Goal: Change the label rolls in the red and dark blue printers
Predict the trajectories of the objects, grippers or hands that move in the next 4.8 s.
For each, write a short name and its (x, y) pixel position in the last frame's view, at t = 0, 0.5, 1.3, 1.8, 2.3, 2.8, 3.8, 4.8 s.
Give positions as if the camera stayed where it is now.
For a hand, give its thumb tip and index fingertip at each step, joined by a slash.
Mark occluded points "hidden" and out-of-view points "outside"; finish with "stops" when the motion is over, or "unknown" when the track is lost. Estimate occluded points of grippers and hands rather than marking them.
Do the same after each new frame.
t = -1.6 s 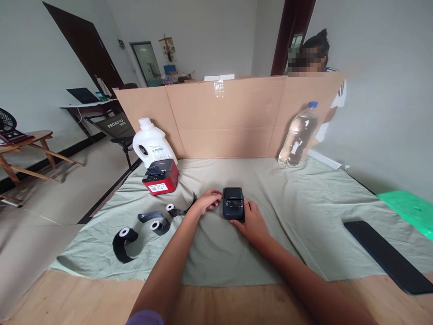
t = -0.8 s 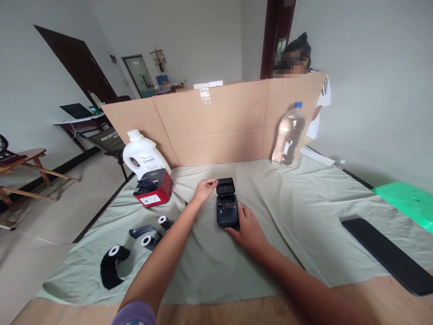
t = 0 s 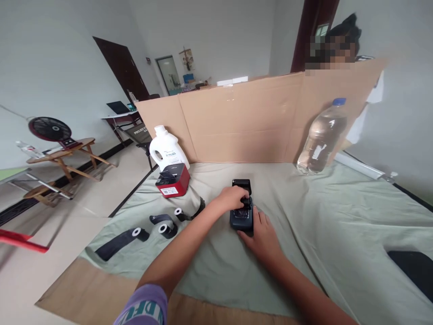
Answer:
thin black label roll: (244, 200) (150, 245) hidden hidden (143, 244) stops
black label roll with white core: (179, 214) (179, 214) (179, 214) (199, 213) (231, 193) (240, 197) hidden hidden
left hand: (242, 203)/(248, 199) (156, 246)/(157, 235) (158, 227)/(160, 215) (201, 213)/(205, 193) (233, 207)/(217, 191) (243, 226)/(239, 223) (246, 232)/(237, 240) (241, 235)/(230, 241)
right hand: (242, 227)/(253, 205) (241, 227)/(252, 205) (242, 227)/(251, 205) (234, 217)/(236, 197) (235, 197)/(233, 194) (243, 200)/(241, 196) (247, 201)/(241, 198) (243, 204)/(237, 196)

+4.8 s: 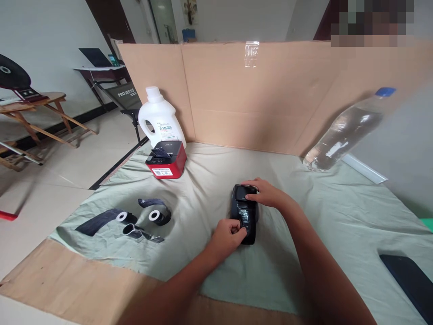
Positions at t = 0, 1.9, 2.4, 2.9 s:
dark blue label printer: (244, 213) (343, 193) stops
red label printer with black lid: (166, 160) (166, 160) (166, 160) (193, 160)
left hand: (245, 228)/(232, 234) (311, 176)/(296, 171) (145, 157)/(146, 159) (177, 164)/(178, 157)
right hand: (247, 195)/(241, 185) (364, 181)/(352, 179) (196, 177)/(199, 163) (191, 177)/(204, 151)

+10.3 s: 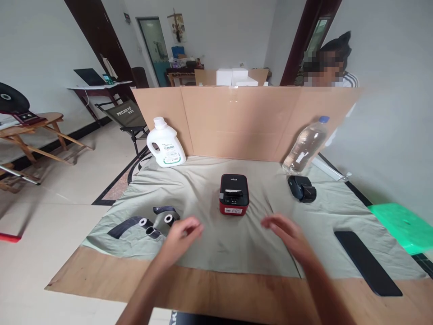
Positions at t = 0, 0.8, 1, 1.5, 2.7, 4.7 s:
left hand: (203, 217)/(201, 220) (223, 194)/(217, 197) (223, 195)/(217, 197) (223, 195)/(218, 197) (220, 194)/(217, 201) (218, 191)/(218, 194)

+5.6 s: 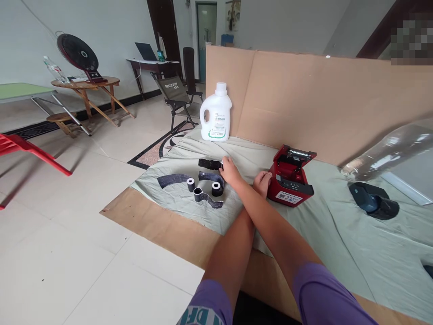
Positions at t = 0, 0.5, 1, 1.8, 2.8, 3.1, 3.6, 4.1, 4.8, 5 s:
thin black label roll: (198, 194) (198, 194) (198, 194) hidden (285, 165) (286, 173) hidden hidden hidden hidden
black label roll with white core: (191, 184) (191, 184) (198, 178) (202, 173) (197, 178) stops
right hand: (221, 169)/(221, 163) (195, 173)/(202, 175) (197, 181)/(198, 182) (200, 174)/(201, 176) (290, 163)/(286, 163) (293, 171)/(289, 172) (306, 163)/(305, 169) (320, 160)/(311, 161) (309, 182)/(306, 162) (308, 181)/(300, 168)

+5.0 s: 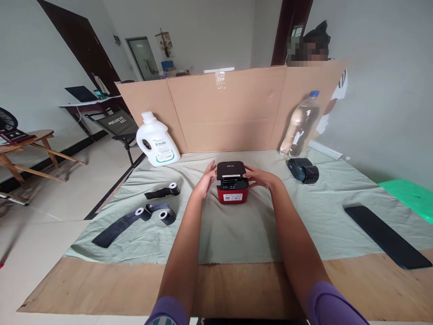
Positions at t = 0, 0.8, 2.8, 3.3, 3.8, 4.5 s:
red label printer with black lid: (231, 182) (232, 182) (164, 167) (164, 169) stops
left hand: (217, 175)/(217, 160) (229, 180)/(230, 180) (151, 160)/(153, 157) (148, 161)/(145, 158) (152, 162)/(149, 163) (274, 231)/(272, 211)
right hand: (243, 176)/(240, 165) (243, 175)/(239, 169) (160, 175)/(165, 165) (224, 180)/(224, 177) (245, 187)/(243, 185) (295, 173)/(317, 163)

